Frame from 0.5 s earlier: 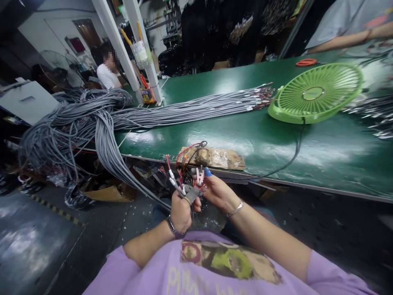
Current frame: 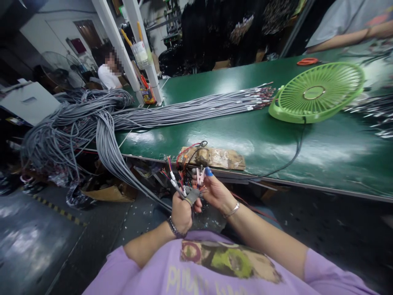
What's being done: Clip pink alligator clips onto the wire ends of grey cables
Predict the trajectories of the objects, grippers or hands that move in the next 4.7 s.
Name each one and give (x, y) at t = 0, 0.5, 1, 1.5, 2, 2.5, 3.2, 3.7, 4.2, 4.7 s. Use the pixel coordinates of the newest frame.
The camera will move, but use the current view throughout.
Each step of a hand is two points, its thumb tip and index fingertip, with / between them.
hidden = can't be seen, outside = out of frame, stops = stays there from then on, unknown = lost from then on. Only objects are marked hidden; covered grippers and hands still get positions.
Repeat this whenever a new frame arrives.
left hand: (200, 187)/(196, 195) (200, 194)/(195, 202) (199, 194)/(194, 202) (199, 194)/(195, 202) (202, 195)/(196, 203) (197, 190)/(195, 198) (204, 187)/(201, 198) (202, 190)/(198, 200) (197, 186)/(195, 195) (199, 186)/(193, 194)

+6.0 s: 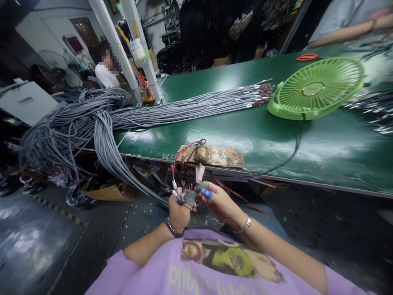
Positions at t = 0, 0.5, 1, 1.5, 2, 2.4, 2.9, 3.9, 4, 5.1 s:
bundle of grey cables: (179, 197) (174, 196) (173, 192) (180, 193) (176, 197) (175, 193) (180, 190) (178, 193) (177, 194) (179, 197)
left hand: (198, 193)/(191, 200) (194, 193)/(192, 195) (194, 192)/(193, 190) (201, 191)/(200, 188) (197, 196)/(195, 194) (195, 192)/(193, 191) (200, 188)/(197, 187) (199, 192)/(196, 191) (197, 193)/(195, 193) (197, 194)/(190, 195)
right hand: (201, 191)/(200, 193) (197, 189)/(200, 194) (201, 172)/(198, 182) (201, 165)/(192, 173) (206, 170)/(200, 180) (200, 168)/(194, 176) (200, 163)/(190, 172) (206, 165)/(196, 175) (206, 167)/(198, 177) (195, 195)/(199, 195)

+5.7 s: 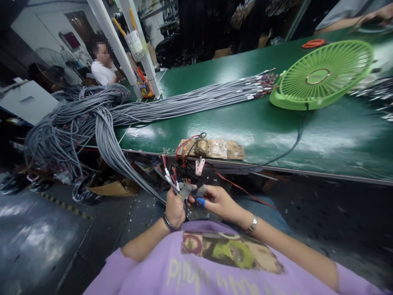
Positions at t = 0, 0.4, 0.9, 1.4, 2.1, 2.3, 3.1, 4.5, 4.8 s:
bundle of grey cables: (175, 188) (179, 191) (179, 190) (180, 190) (179, 191) (179, 190) (185, 193) (179, 191) (181, 192)
left hand: (193, 184)/(193, 189) (196, 188)/(193, 193) (197, 188)/(194, 194) (197, 187)/(195, 195) (198, 189)/(196, 196) (198, 189)/(196, 198) (203, 193)/(198, 199) (199, 192)/(194, 196) (200, 192)/(195, 195)
right hand: (195, 201)/(201, 201) (193, 189)/(199, 189) (194, 188)/(199, 190) (200, 186)/(201, 188) (200, 191)/(202, 192) (208, 179)/(208, 180) (198, 191)/(204, 192) (203, 182)/(206, 181) (195, 190)/(198, 183)

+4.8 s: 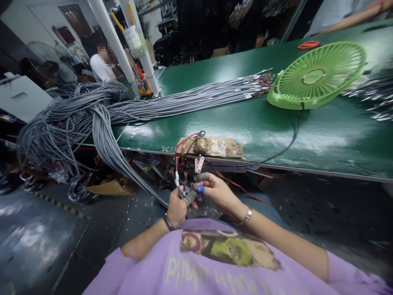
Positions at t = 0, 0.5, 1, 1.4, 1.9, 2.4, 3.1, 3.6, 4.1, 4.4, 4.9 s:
bundle of grey cables: (181, 190) (179, 190) (179, 191) (179, 192) (178, 191) (174, 186) (178, 178) (183, 190) (179, 190) (179, 190) (176, 189)
left hand: (199, 190)/(194, 193) (196, 188)/(191, 193) (197, 189)/(191, 195) (197, 189)/(190, 194) (195, 187)/(191, 193) (191, 180)/(189, 183) (195, 176)/(191, 181) (203, 194)/(195, 199) (199, 190)/(193, 196) (197, 190)/(193, 197) (195, 187)/(189, 194)
right hand: (194, 188)/(197, 181) (195, 188)/(198, 181) (211, 174)/(214, 171) (193, 190)/(197, 183) (196, 189)/(198, 182) (203, 164)/(200, 174) (202, 160)/(195, 170) (199, 186)/(205, 187) (194, 190)/(195, 183) (197, 180)/(201, 175) (198, 182)/(199, 183)

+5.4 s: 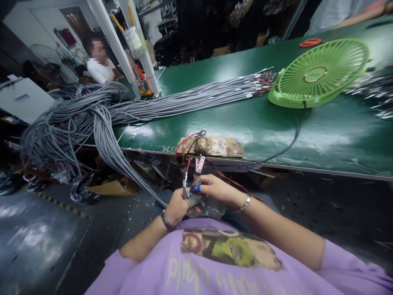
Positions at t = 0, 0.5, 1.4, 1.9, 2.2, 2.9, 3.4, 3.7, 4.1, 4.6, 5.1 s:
bundle of grey cables: (185, 190) (178, 186) (186, 179) (178, 188) (179, 183) (184, 181) (179, 186) (181, 187) (181, 188) (179, 189) (183, 181)
left hand: (205, 195)/(199, 199) (196, 183)/(194, 190) (199, 177)/(194, 182) (193, 183)/(190, 187) (194, 177)/(191, 182) (199, 176)/(193, 182) (196, 184)/(194, 190) (198, 186)/(196, 190) (198, 186)/(197, 191) (197, 186)/(195, 192) (198, 176)/(196, 180)
right hand: (190, 187)/(197, 189) (204, 159)/(199, 172) (200, 155)/(194, 165) (203, 164)/(196, 177) (199, 155)/(194, 167) (201, 154)/(192, 164) (203, 178)/(200, 182) (196, 183)/(197, 185) (197, 182)/(198, 183) (198, 169)/(202, 178) (202, 156)/(196, 169)

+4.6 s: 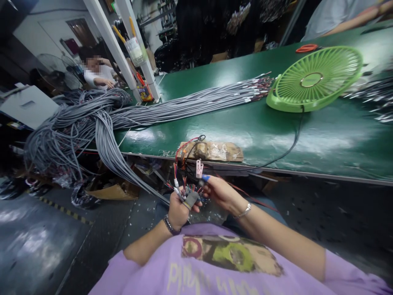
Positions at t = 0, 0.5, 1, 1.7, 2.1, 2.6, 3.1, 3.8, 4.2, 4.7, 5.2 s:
bundle of grey cables: (180, 194) (184, 185) (185, 186) (183, 192) (182, 193) (179, 192) (185, 193) (182, 194) (180, 187) (184, 185) (181, 189)
left hand: (197, 191)/(196, 197) (198, 181)/(197, 185) (200, 181)/(197, 185) (200, 190)/(198, 194) (199, 190)/(198, 195) (193, 187)/(195, 192) (204, 191)/(198, 199) (199, 190)/(198, 198) (194, 182)/(197, 187) (198, 180)/(197, 185) (195, 184)/(196, 191)
right hand: (199, 174)/(203, 183) (202, 161)/(196, 174) (199, 159)/(192, 170) (195, 189)/(193, 180) (194, 188)/(197, 185) (201, 175)/(199, 178) (196, 189)/(200, 191) (193, 185)/(198, 190) (201, 160)/(196, 172) (200, 161)/(193, 170) (196, 181)/(194, 181)

